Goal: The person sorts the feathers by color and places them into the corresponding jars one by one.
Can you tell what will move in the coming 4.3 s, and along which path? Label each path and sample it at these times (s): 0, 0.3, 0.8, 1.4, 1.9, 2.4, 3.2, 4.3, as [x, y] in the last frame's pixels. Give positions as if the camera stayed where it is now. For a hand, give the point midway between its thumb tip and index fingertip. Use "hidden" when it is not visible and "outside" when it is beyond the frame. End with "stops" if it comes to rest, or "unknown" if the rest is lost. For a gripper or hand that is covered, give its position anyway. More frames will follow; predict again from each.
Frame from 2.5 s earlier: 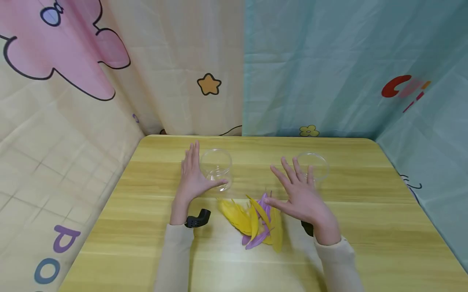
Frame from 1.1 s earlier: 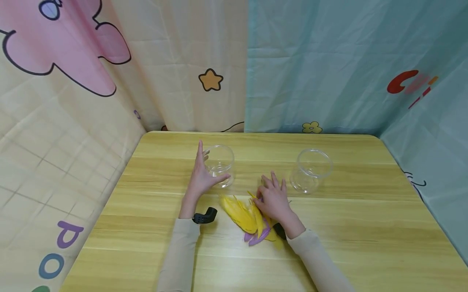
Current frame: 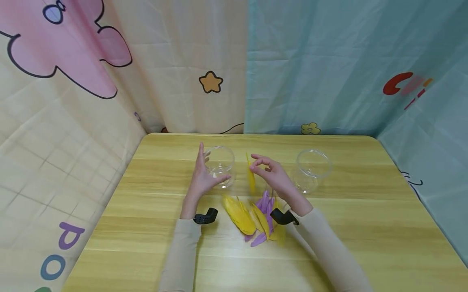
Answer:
yellow feather: [251, 176] [237, 156] [226, 154] [217, 175] stops
yellow feather: [257, 220] [257, 220] [257, 220] [257, 220] [257, 220] [255, 220] [252, 198] [224, 160]
right hand: [249, 169] [239, 148] [226, 149] [240, 171] [245, 198] [247, 206] [248, 178] [229, 149]

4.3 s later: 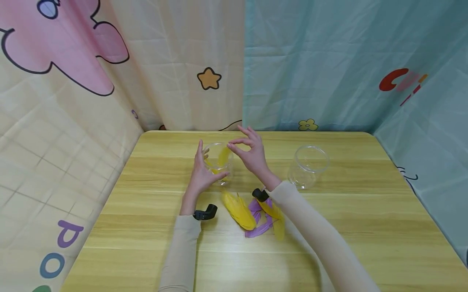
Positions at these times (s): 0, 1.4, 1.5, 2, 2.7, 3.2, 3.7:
yellow feather: [223, 157] [214, 161] stops
yellow feather: [271, 210] [269, 210] [268, 209] [264, 198] [245, 160] [231, 143] [227, 151]
right hand: [228, 145] [251, 195] [251, 194] [252, 181] [245, 138] [238, 125] [229, 139]

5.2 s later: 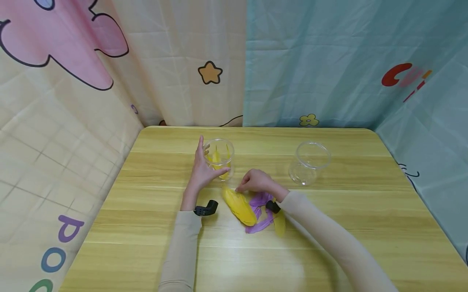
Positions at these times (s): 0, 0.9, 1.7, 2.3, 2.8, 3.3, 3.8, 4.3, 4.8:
yellow feather: [245, 205] [246, 203] [246, 198] [245, 172] [233, 147] [223, 150] [221, 161] stops
right hand: [239, 193] [242, 191] [242, 187] [245, 155] [241, 129] [228, 135] [229, 144] [237, 163] [237, 186]

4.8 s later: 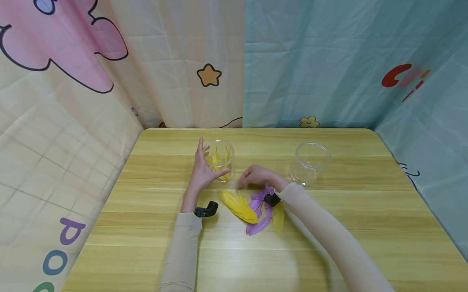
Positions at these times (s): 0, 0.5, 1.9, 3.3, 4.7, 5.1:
yellow feather: [245, 208] [245, 207] [250, 178] [226, 154] [225, 162] [225, 162]
right hand: [237, 187] [236, 193] [247, 162] [230, 141] [218, 200] [228, 197]

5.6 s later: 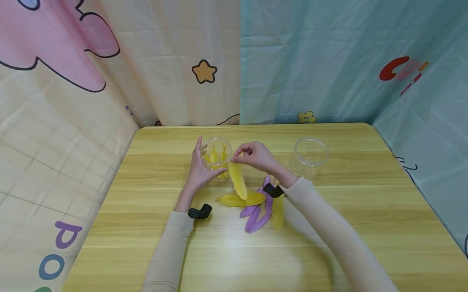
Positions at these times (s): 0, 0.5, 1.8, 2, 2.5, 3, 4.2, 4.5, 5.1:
yellow feather: [238, 179] [225, 142] [219, 158] hidden hidden hidden hidden hidden hidden
right hand: [231, 160] [233, 123] [221, 198] [219, 201] [222, 202] [227, 198] [234, 182] [233, 191] [230, 192]

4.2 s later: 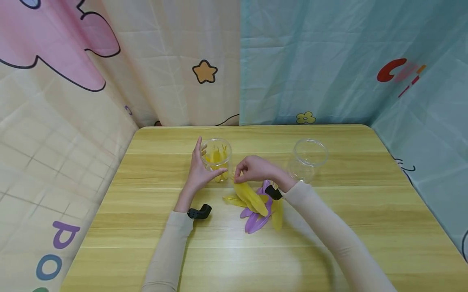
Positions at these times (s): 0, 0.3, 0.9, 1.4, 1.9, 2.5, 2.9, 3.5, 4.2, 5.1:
yellow feather: [250, 197] [249, 200] [249, 195] [246, 175] [232, 134] [219, 152] [218, 159] hidden hidden hidden
yellow feather: [252, 202] [249, 204] [247, 202] [247, 202] [247, 202] [247, 202] [247, 202] [247, 202] [245, 200] [231, 164]
right hand: [234, 182] [233, 191] [230, 192] [228, 158] [231, 119] [217, 138] [227, 148] [225, 192] [225, 191] [226, 147]

